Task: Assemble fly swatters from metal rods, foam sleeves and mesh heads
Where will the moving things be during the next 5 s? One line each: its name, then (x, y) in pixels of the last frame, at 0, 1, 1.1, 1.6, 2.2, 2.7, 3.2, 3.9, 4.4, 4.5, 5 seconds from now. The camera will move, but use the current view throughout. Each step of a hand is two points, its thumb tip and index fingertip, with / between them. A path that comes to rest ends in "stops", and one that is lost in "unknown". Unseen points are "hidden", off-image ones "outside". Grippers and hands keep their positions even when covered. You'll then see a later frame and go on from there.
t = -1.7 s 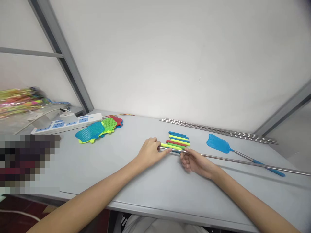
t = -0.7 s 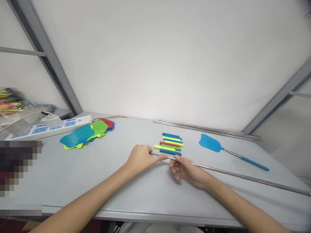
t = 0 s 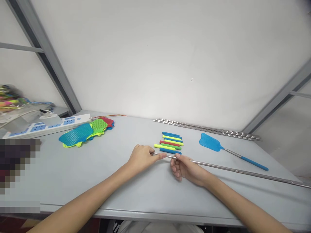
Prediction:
left hand: (164, 154)/(148, 158) (164, 153)/(150, 161) (164, 153)/(150, 161) (163, 152)/(150, 162) (163, 152)/(151, 162) (163, 152)/(152, 162) (162, 151)/(153, 161) stops

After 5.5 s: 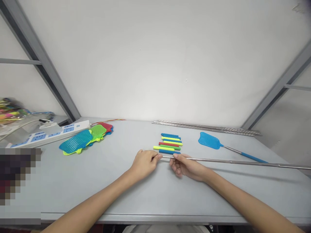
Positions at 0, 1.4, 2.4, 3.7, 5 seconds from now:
left hand: (161, 154)/(156, 164) (162, 154)/(152, 161) (164, 158)/(149, 165) (165, 159)/(153, 170) (165, 159)/(154, 167)

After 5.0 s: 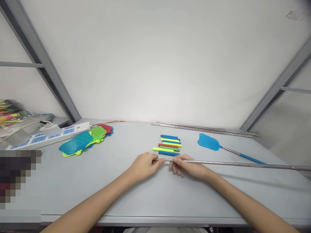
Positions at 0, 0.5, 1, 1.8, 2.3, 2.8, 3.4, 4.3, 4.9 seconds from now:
long metal rod: (232, 164) (222, 167) (215, 166) (218, 161) (218, 161) (219, 159) (223, 157) (224, 160) (223, 161)
left hand: (164, 160)/(153, 169) (164, 159)/(150, 165) (163, 159)/(149, 165) (163, 159)/(155, 170) (162, 160)/(157, 171) (164, 158)/(157, 167) (157, 150)/(156, 156) (156, 161)/(155, 166) (158, 163)/(156, 168)
right hand: (175, 158)/(171, 170) (174, 158)/(170, 170) (174, 160)/(171, 172) (175, 158)/(172, 170) (175, 159)/(172, 171) (176, 156)/(172, 168) (180, 152)/(175, 160) (179, 159)/(174, 169) (179, 161)/(173, 170)

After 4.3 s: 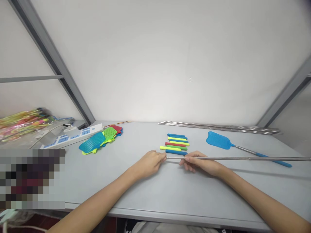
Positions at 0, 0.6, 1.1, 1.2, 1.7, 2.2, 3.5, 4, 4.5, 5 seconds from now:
long metal rod: (234, 159) (234, 159) (234, 162) (234, 164) (234, 159) (233, 152) (233, 154) (233, 152) (234, 159) (236, 165)
left hand: (164, 159)/(162, 164) (165, 161)/(163, 166) (167, 154)/(166, 161) (167, 153)/(166, 157) (161, 150)/(161, 153) (165, 161)/(163, 163) (167, 158)/(167, 160) (167, 155)/(165, 158) (170, 155)/(173, 151) (174, 153)/(180, 164)
right hand: (186, 158)/(181, 167) (185, 159)/(180, 168) (185, 155)/(180, 164) (185, 155)/(180, 163) (186, 153)/(182, 161) (187, 155)/(184, 165) (187, 155)/(182, 165) (188, 152)/(182, 162) (189, 145)/(181, 155) (187, 148)/(184, 163)

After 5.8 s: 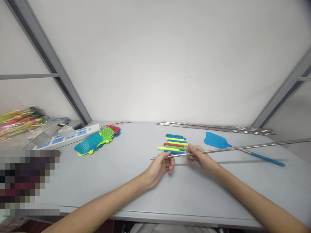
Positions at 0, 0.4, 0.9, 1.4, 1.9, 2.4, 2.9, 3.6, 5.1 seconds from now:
long metal rod: (231, 149) (230, 148) (222, 159) (229, 169) (228, 171) (229, 170) (230, 169) (231, 173) (232, 192)
left hand: (170, 152)/(172, 163) (168, 151)/(172, 167) (168, 157)/(169, 180) (168, 159)/(164, 181) (171, 160)/(168, 182) (174, 161)/(172, 187) (174, 157)/(181, 183) (168, 151)/(173, 167) (176, 164)/(173, 185)
right hand: (190, 145)/(193, 158) (195, 142)/(193, 163) (189, 151)/(185, 179) (188, 156)/(181, 186) (186, 159)/(180, 187) (185, 160)/(178, 187) (185, 159)/(178, 185) (182, 158)/(175, 178) (186, 170)/(181, 204)

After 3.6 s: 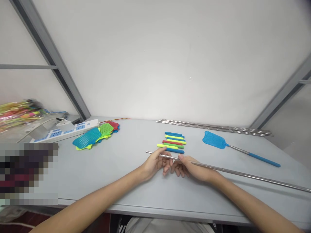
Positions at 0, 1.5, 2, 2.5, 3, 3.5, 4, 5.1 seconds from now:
long metal rod: (228, 171) (228, 189) (228, 182) (230, 161) (231, 175) (231, 177) (231, 173) (220, 161)
left hand: (167, 148)/(171, 164) (174, 162)/(171, 181) (174, 158)/(172, 175) (168, 152)/(168, 167) (170, 158)/(168, 178) (172, 159)/(183, 185) (173, 159)/(190, 178) (170, 151)/(180, 161)
right hand: (181, 155)/(173, 175) (184, 167)/(178, 200) (182, 162)/(175, 192) (187, 151)/(179, 167) (184, 159)/(177, 185) (183, 162)/(184, 185) (182, 162)/(174, 181) (179, 152)/(171, 173)

